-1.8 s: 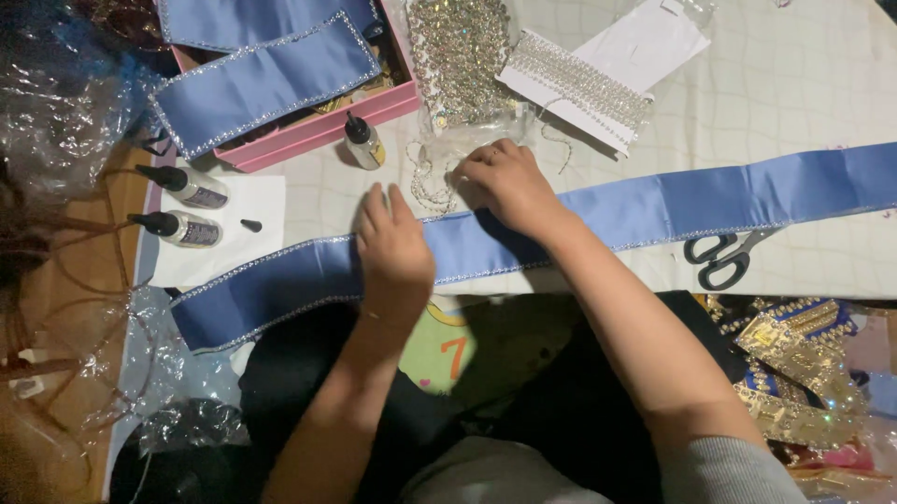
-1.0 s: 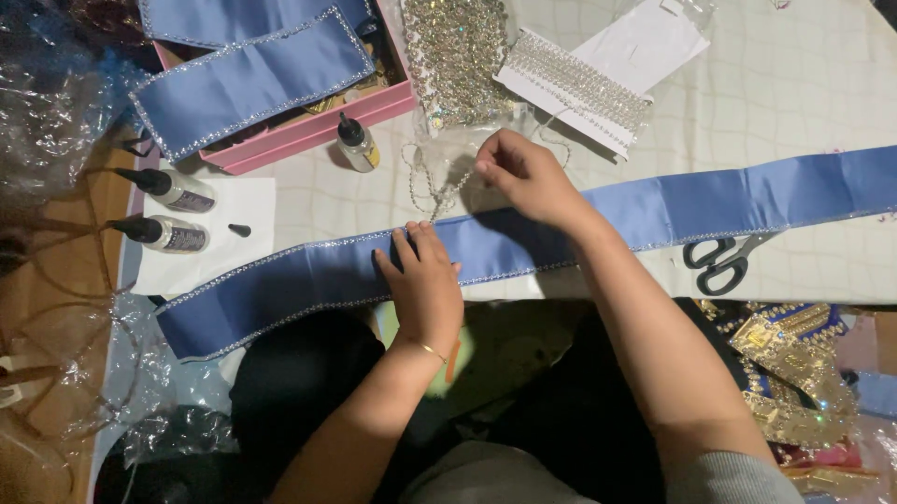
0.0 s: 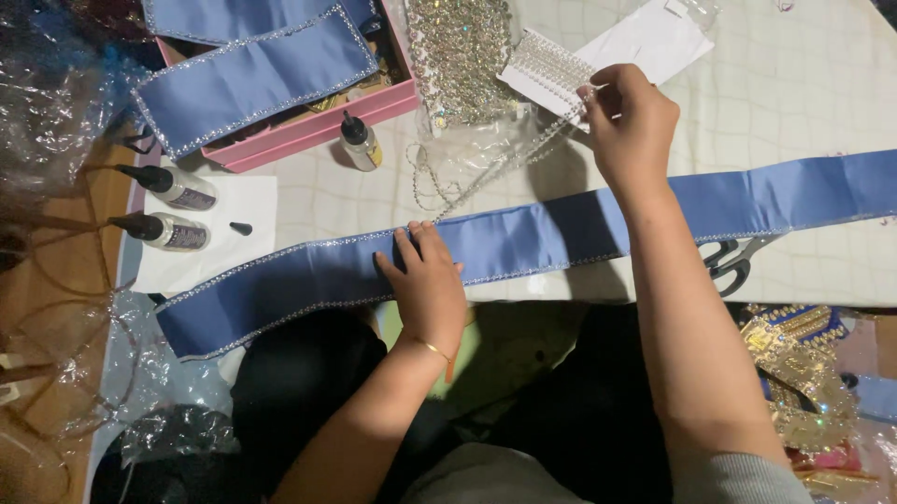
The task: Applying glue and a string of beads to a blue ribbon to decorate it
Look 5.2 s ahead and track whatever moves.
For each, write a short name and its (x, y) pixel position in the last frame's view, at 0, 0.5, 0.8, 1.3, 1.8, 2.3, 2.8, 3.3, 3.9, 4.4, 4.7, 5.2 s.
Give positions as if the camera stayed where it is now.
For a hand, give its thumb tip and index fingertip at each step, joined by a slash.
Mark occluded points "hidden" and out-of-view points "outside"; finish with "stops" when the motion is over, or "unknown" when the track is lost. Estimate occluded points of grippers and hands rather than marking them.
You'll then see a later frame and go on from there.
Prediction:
string of silver beads: (498, 165) (496, 178) (473, 186) (468, 182) (469, 188) (479, 193) (476, 175) (467, 186) (466, 187) (472, 196) (483, 196) (497, 201)
right hand: (587, 93)/(596, 87) (603, 134)/(607, 109) (525, 180)/(513, 167) (508, 186)/(494, 175) (508, 191)/(509, 186) (541, 201)/(540, 192) (546, 143)/(539, 137) (502, 194)/(493, 184) (493, 185)/(490, 179) (505, 191)/(508, 185) (541, 200)/(535, 189) (559, 201)/(565, 200)

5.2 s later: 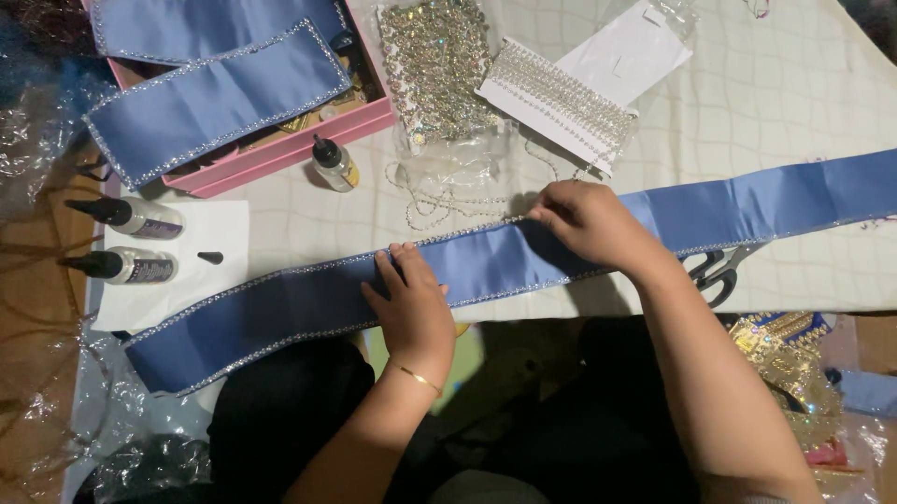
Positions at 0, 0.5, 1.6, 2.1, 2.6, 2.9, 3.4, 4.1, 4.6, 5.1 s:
left hand: (442, 285)/(409, 245) (441, 286)/(410, 246) (443, 288)/(412, 249) (444, 289)/(412, 250) (444, 287)/(412, 248) (444, 289)/(412, 248) (446, 290)/(423, 241) (445, 289)/(423, 243) (442, 287)/(431, 240) (434, 269)/(439, 233)
right hand: (538, 216)/(544, 214) (524, 228)/(545, 231) (521, 231)/(545, 232) stops

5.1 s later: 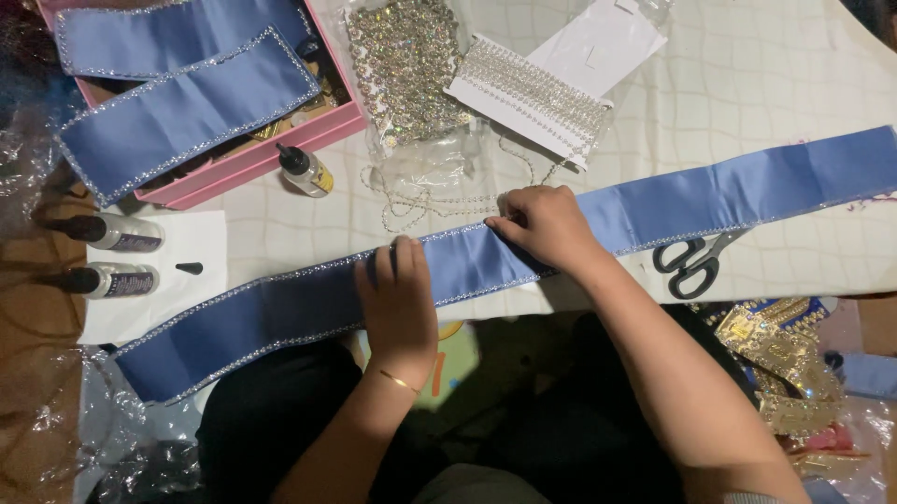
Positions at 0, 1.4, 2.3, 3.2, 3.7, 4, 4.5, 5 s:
left hand: (413, 273)/(415, 237) (462, 282)/(460, 235) (440, 265)/(461, 232) (446, 293)/(424, 249) (424, 297)/(392, 249) stops

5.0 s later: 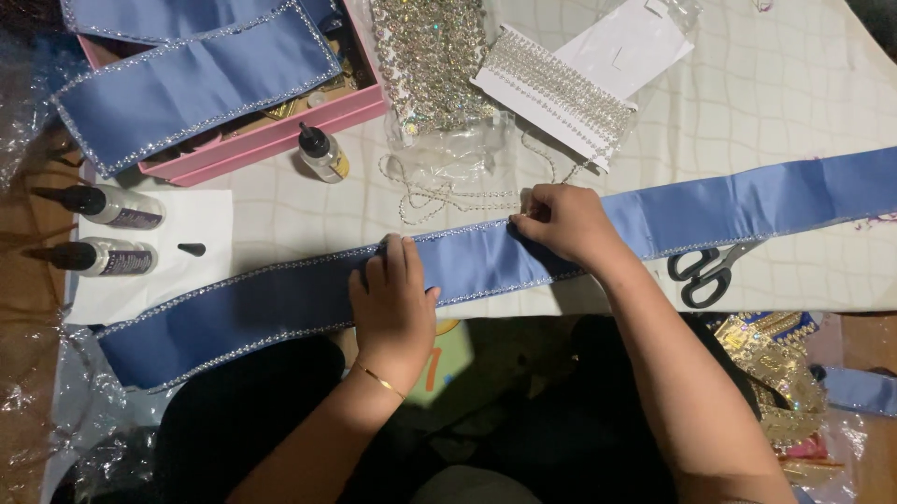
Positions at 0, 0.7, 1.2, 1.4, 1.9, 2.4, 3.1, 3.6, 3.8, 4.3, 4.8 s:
left hand: (433, 293)/(406, 241) (434, 288)/(435, 232) (446, 280)/(439, 233) (474, 282)/(465, 227) (486, 277)/(470, 224) (487, 276)/(471, 224) (485, 274)/(480, 224) stops
right hand: (517, 225)/(533, 221) (515, 224)/(530, 220) (513, 225)/(527, 221) (514, 224)/(529, 220) (513, 223)/(527, 219) (518, 223)/(529, 220) (513, 219)/(531, 220) (511, 218)/(532, 218) (511, 218)/(532, 217) (509, 219)/(529, 216) (520, 215)/(517, 200)

